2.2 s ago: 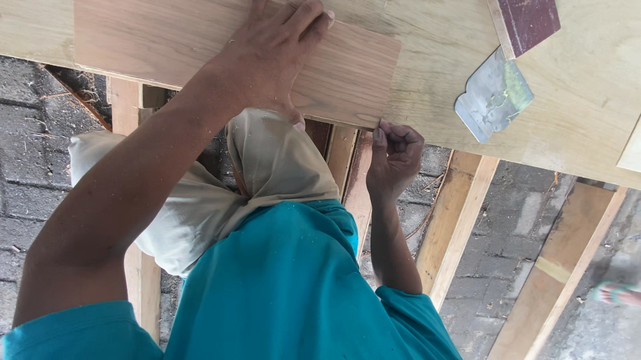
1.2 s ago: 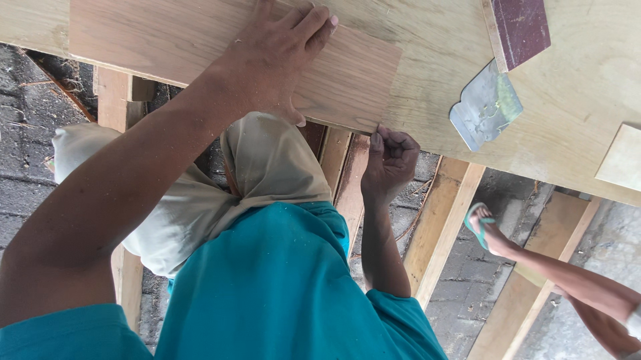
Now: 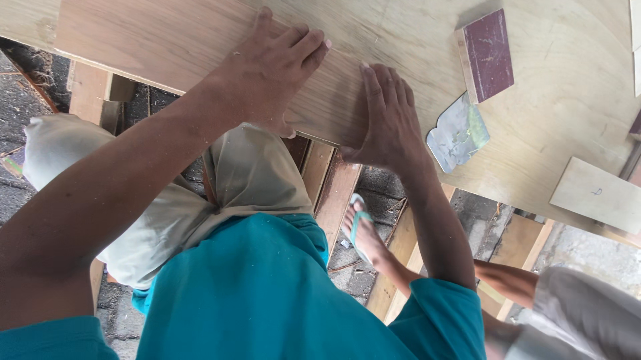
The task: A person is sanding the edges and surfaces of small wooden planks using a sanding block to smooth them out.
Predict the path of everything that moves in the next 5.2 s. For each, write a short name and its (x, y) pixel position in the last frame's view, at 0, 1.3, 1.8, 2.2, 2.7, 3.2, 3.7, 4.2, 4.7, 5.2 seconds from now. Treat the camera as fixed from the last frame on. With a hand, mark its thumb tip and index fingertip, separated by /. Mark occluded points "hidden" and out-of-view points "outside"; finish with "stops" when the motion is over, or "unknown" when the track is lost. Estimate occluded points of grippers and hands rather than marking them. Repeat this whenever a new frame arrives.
pinkish-brown veneered wooden plank: (215, 58) (238, 65) (236, 74) (244, 69) (236, 56) (224, 60) (230, 57) (218, 51) stops
left hand: (293, 140)/(326, 47) (279, 151)/(311, 59) (299, 140)/(294, 49) (117, 107)/(99, 74) (130, 102)/(107, 72) (35, 68)/(8, 25) (37, 58)/outside (35, 57)/outside (34, 62)/(29, 5) (63, 31)/(42, 2)
right hand: (341, 159)/(366, 72) (344, 137)/(391, 125) (357, 134)/(393, 119) outside outside outside (135, 87)/outside (118, 74)/outside (119, 73)/outside (315, 72)/(327, 51)

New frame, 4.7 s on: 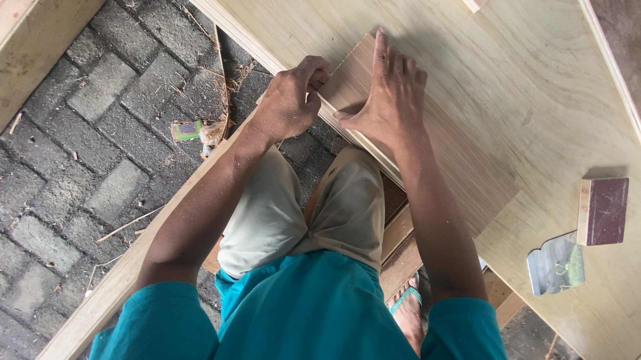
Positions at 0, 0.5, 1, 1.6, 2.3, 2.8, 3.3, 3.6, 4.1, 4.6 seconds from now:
pinkish-brown veneered wooden plank: (419, 135) (417, 132) (410, 133) (409, 135) (401, 135) (393, 135) (391, 133) (417, 146) (417, 146) (412, 146)
left hand: (307, 101)/(328, 73) (320, 86)/(322, 68) (324, 81)/(324, 68) (333, 73)/(312, 56) (446, 225)/(506, 180) (460, 211)/(496, 186) (433, 221)/(496, 183) (392, 112)/(387, 79) (348, 78)/(337, 72) (344, 67)/(335, 72)
right hand: (338, 122)/(385, 33) (493, 178)/(509, 168) (492, 225)/(488, 226) (490, 223)/(500, 224) (455, 235)/(518, 177) (450, 234)/(525, 185) (483, 219)/(524, 220) (483, 219)/(496, 217) (487, 210)/(493, 229) (484, 210)/(495, 230)

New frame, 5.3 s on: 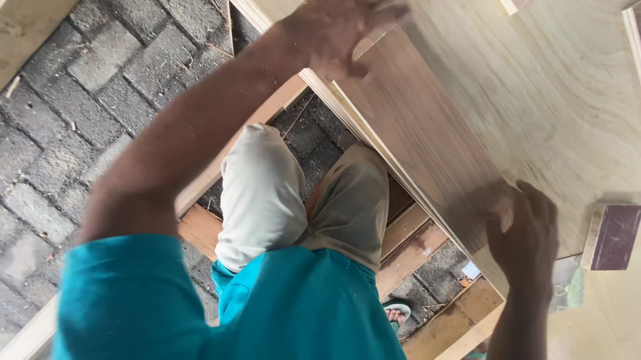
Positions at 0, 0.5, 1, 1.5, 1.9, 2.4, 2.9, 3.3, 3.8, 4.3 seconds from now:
pinkish-brown veneered wooden plank: (426, 145) (415, 136) (423, 131) (433, 141) (424, 134) (419, 134) (418, 136) (424, 134) (472, 169) (470, 162)
left hand: (368, 80)/(408, 13) (334, 95)/(391, 61) (376, 91)/(401, 26) (378, 74)/(363, 58) (364, 54)/(322, 57) (359, 41)/(318, 47) (445, 246)/(520, 207) (483, 225)/(530, 211) (481, 271)/(511, 223) (452, 251)/(520, 217)
right hand: (494, 218)/(508, 191) (461, 226)/(490, 188) (464, 220)/(511, 202) (492, 225)/(497, 231) (485, 238)/(481, 260) (468, 248)/(469, 266) (450, 257)/(543, 215) (445, 250)/(545, 219) (455, 254)/(519, 243) (472, 281)/(511, 268)

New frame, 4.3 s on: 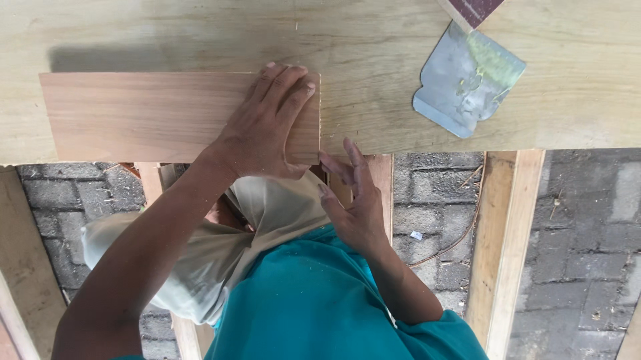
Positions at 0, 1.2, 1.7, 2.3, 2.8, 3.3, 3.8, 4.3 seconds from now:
pinkish-brown veneered wooden plank: (183, 117) (179, 87) (194, 86) (172, 89) (80, 97) (105, 92) (103, 91) (92, 83)
maroon sanding block: (471, 10) (471, 10) outside (350, 16) (330, 87) (230, 91) (158, 89) (171, 65)
left hand: (307, 175)/(310, 92) (318, 141)/(319, 67) (258, 137)/(245, 96) (92, 118)/(76, 119) (23, 130)/(45, 119) (62, 125)/(81, 151) (25, 125)/(49, 132) (11, 107)/(28, 103)
right hand: (322, 193)/(348, 145) (358, 108)/(372, 80) (439, 3)/outside (322, 96)/outside (304, 139)/(258, 77) (202, 137)/(138, 87) (151, 129)/(94, 75) (154, 101)/(89, 49)

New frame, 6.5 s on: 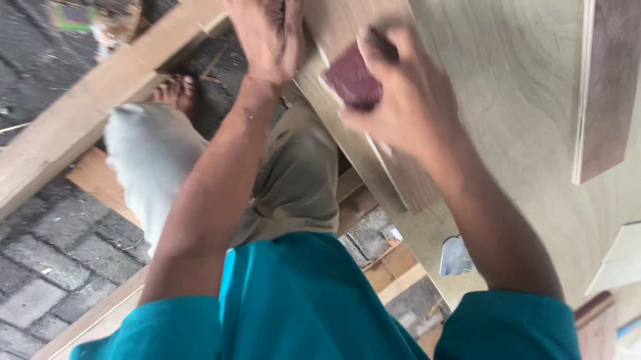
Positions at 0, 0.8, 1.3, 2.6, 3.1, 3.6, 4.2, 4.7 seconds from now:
pinkish-brown veneered wooden plank: (381, 85) (386, 86) (380, 81) (353, 78) (363, 81) (380, 96) (373, 83) (373, 83)
maroon sanding block: (359, 72) outside (354, 101) (427, 176) (397, 96) outside (382, 133) (449, 258)
left hand: outside/(289, 3) (398, 192)/(345, 140) (397, 197)/(353, 148) (391, 202)/(360, 168) (395, 198)/(368, 167) (401, 194)/(358, 146) (337, 144)/(315, 84) (321, 21)/outside
right hand: (348, 123)/(368, 48) (298, 44)/outside (343, 133)/(359, 64) (402, 196)/(439, 144) (375, 134)/(409, 62) (291, 16)/outside (361, 170)/(389, 109) (426, 286)/(452, 234)

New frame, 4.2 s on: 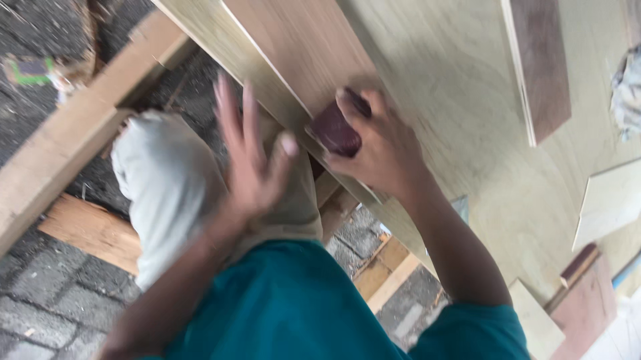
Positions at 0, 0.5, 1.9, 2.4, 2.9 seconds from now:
pinkish-brown veneered wooden plank: (316, 80) (316, 80) hidden (313, 53) (321, 57)
maroon sanding block: (339, 125) (432, 231) (396, 185) (318, 18) (449, 175)
left hand: (296, 143)/(262, 91) (260, 34)/(225, 18) unknown
right hand: (327, 164)/(340, 101) (416, 262)/(429, 207) (379, 216)/(397, 159) (312, 63)/outside (423, 200)/(443, 145)

